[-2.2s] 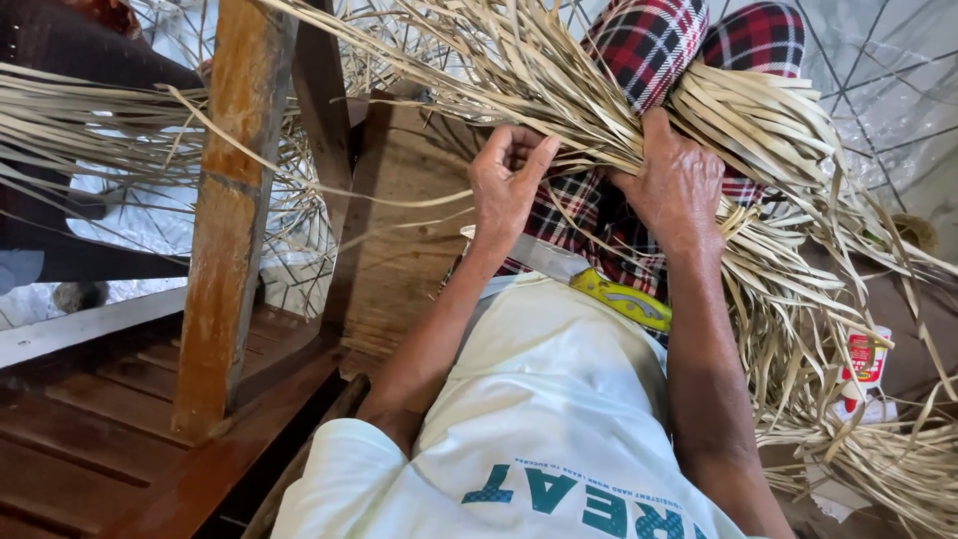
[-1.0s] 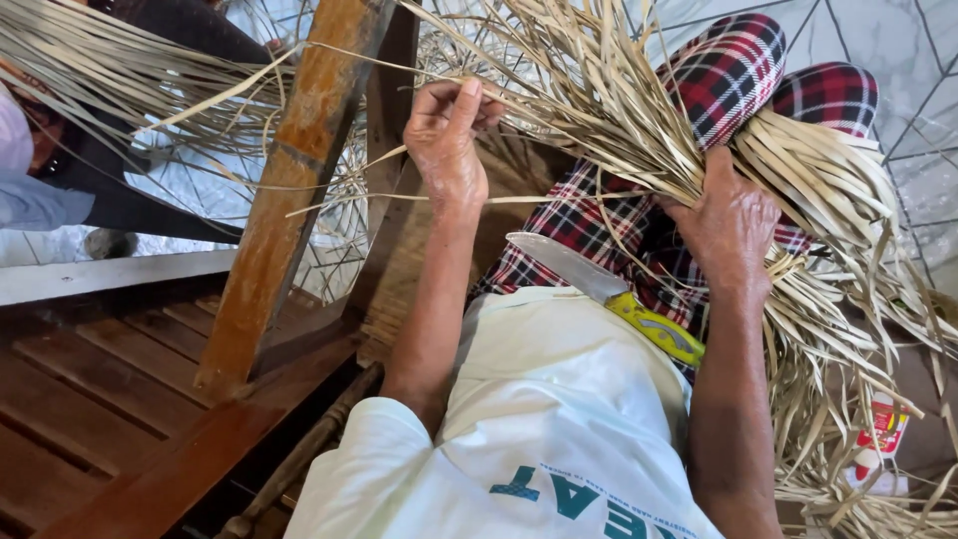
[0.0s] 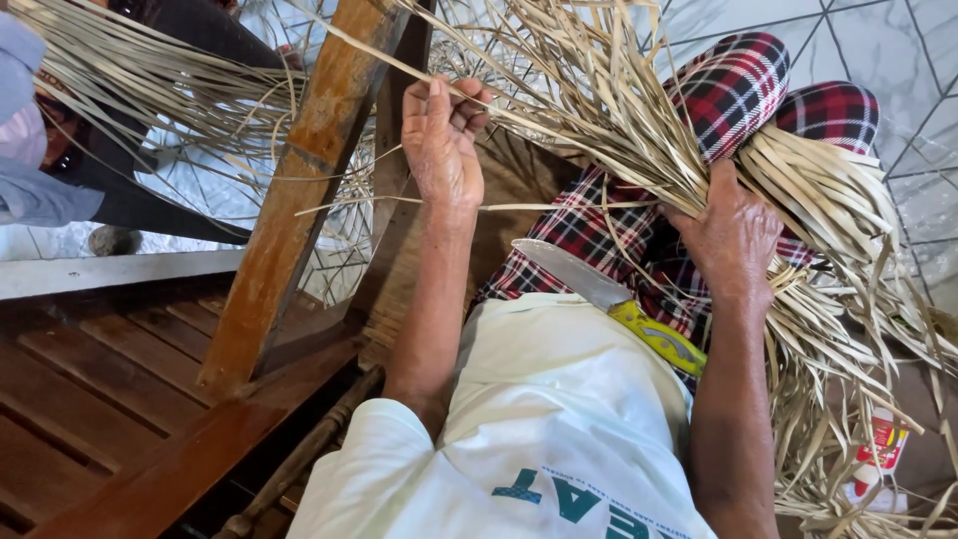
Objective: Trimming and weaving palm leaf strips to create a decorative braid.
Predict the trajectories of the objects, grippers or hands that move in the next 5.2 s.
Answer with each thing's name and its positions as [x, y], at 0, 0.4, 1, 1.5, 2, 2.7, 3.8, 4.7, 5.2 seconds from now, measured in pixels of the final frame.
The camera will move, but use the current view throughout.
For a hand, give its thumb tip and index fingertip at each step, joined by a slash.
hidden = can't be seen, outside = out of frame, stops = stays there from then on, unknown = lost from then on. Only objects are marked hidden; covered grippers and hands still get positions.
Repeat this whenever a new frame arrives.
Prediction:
left hand: [438, 85]/[445, 84] [525, 103]/[507, 90] [518, 90]/[515, 91] [489, 85]/[486, 68] [544, 112]/[527, 83] [557, 108]/[554, 102] [598, 136]/[603, 149] [590, 116]/[585, 132] [424, 71]/[432, 67]

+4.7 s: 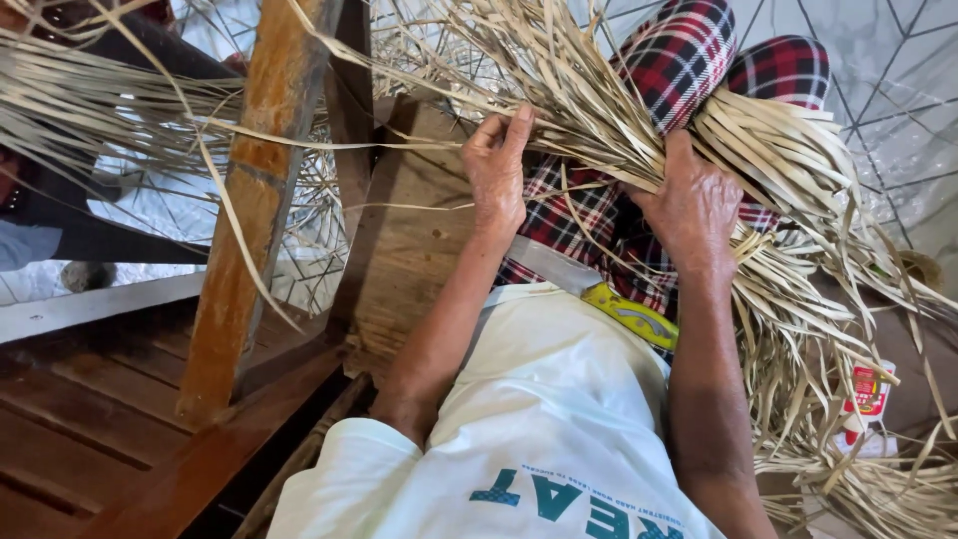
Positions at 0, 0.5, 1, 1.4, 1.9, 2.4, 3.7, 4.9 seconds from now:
left hand: [531, 102]/[529, 119] [347, 74]/[356, 69] [240, 78]/[246, 67] [172, 74]/[177, 64] [191, 83]/[243, 29] [544, 125]/[562, 101] [490, 99]/[505, 106] [592, 153]/[607, 137]

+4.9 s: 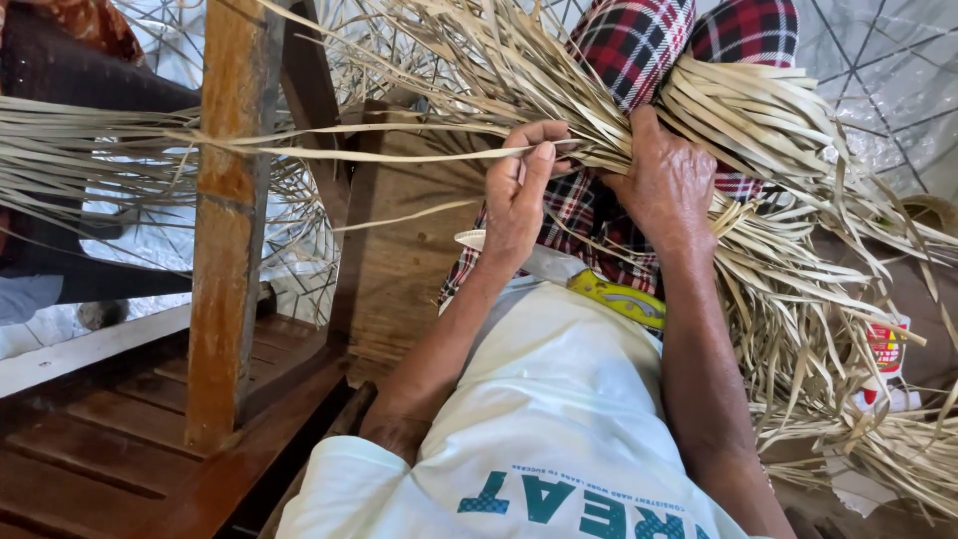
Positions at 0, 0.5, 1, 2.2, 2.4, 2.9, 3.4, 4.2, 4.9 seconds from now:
left hand: [545, 145]/[560, 126] [553, 148]/[563, 142] [486, 119]/[496, 120] [554, 144]/[573, 137] [577, 150]/[599, 145] [558, 135]/[590, 145] [491, 122]/[522, 132] [228, 140]/[263, 106] [545, 149]/[556, 125]

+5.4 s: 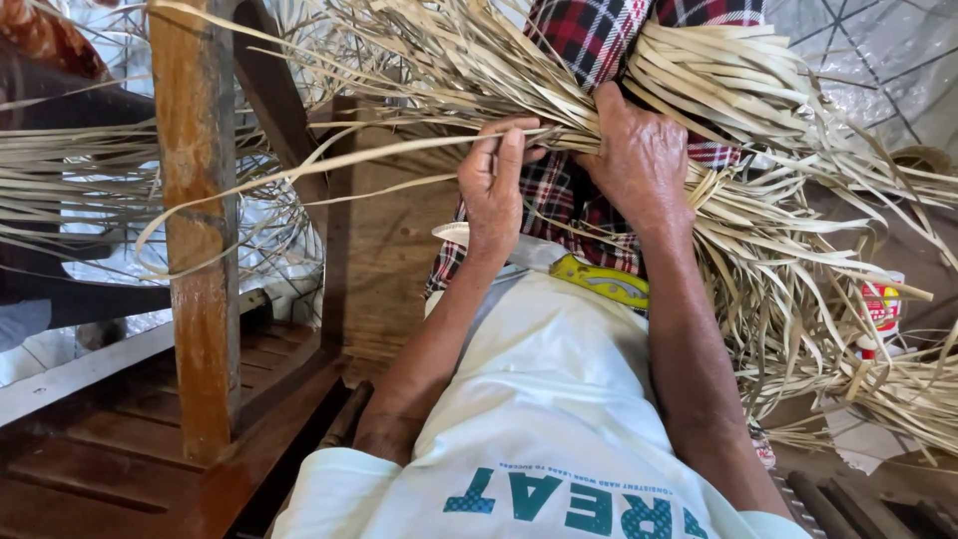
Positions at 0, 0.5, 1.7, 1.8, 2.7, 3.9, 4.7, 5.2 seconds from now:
single palm leaf strip: [412, 145] [343, 127] [429, 142] [429, 142] [308, 139] [418, 180] [335, 139] [284, 123]
left hand: [518, 137]/[536, 132] [356, 121]/[382, 118] [516, 128]/[528, 126] [512, 125]/[527, 128] [248, 144]/[265, 136] [522, 154]/[527, 122] [374, 118]/[393, 115] [253, 132]/[257, 72]

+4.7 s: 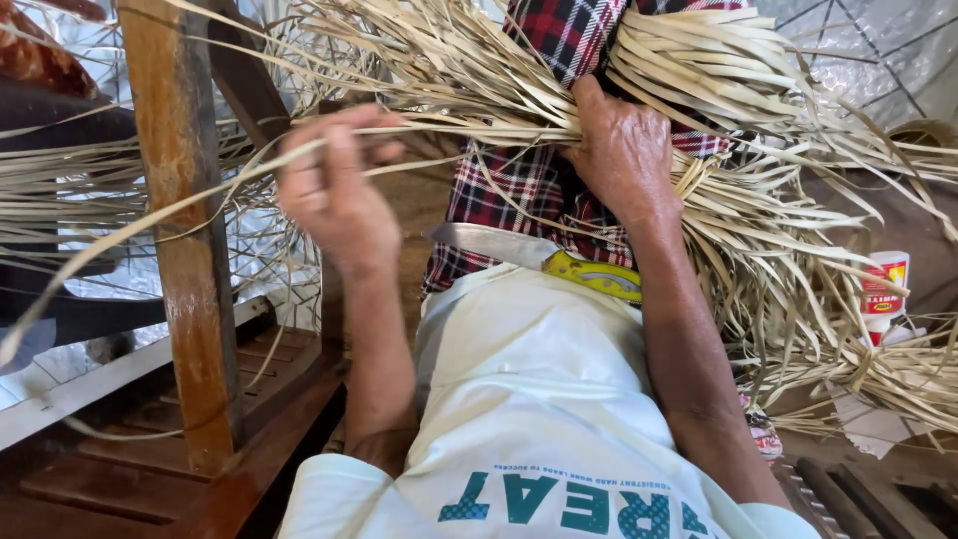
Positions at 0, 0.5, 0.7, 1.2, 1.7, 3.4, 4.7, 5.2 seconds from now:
knife with yellow-green handle: [546, 260] [546, 260] [546, 260] [546, 260] [546, 260] [546, 260] [578, 233] [595, 166]
tied bundle of palm leaf strips: [560, 115] [559, 117] [562, 114] [561, 116] [563, 119] [528, 142] stops
single palm leaf strip: [299, 151] [239, 140] [327, 148] [369, 157] [222, 167] [299, 130] [344, 212] [445, 213]
left hand: [338, 128]/[357, 123] [206, 151]/[207, 89] [455, 132]/[453, 97] [511, 137]/[528, 131] [137, 183]/[148, 164] [247, 131]/[270, 114] [402, 192]/[396, 203] [504, 224]/[526, 248]

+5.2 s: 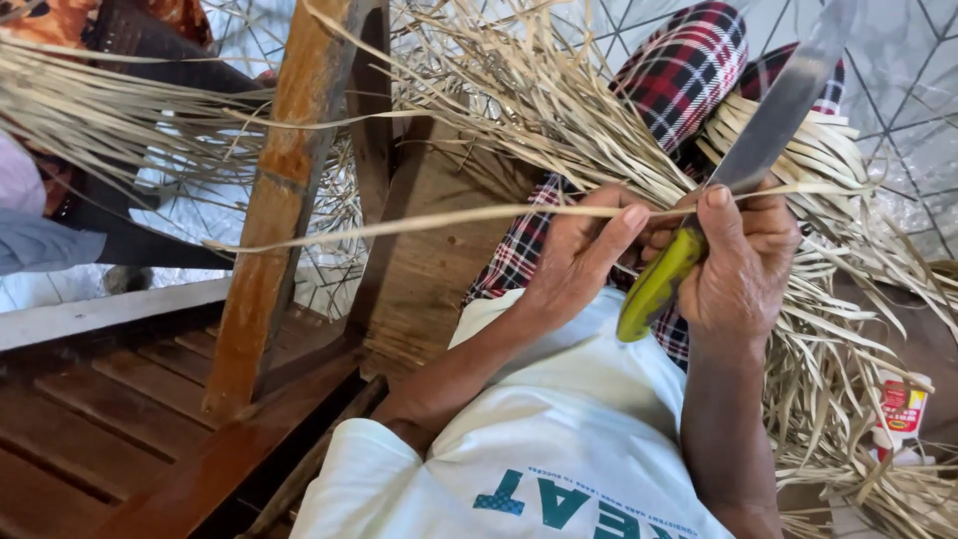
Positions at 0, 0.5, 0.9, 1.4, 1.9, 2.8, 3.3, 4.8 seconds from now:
knife with yellow-green handle: [718, 202] [789, 191] [697, 196] [784, 185] [680, 205] [664, 214] [662, 215] [650, 292]
single palm leaf strip: [576, 211] [590, 205] [628, 239] [635, 246] [625, 242] [623, 245] [610, 266] [622, 263]
left hand: [640, 228]/[643, 256] [589, 214]/[585, 201] [631, 232]/[626, 254] [625, 227]/[628, 270] [655, 228]/[652, 237] [650, 246]/[645, 254] [618, 270]/[614, 279] [647, 257]/[647, 261]
right hand: [718, 187]/[713, 197] [792, 181]/[781, 187] [682, 209]/[683, 208] [755, 191]/[749, 210] [648, 243]/[658, 228] [654, 236]/[650, 230] [663, 228]/[651, 238] [658, 247]/[647, 249]

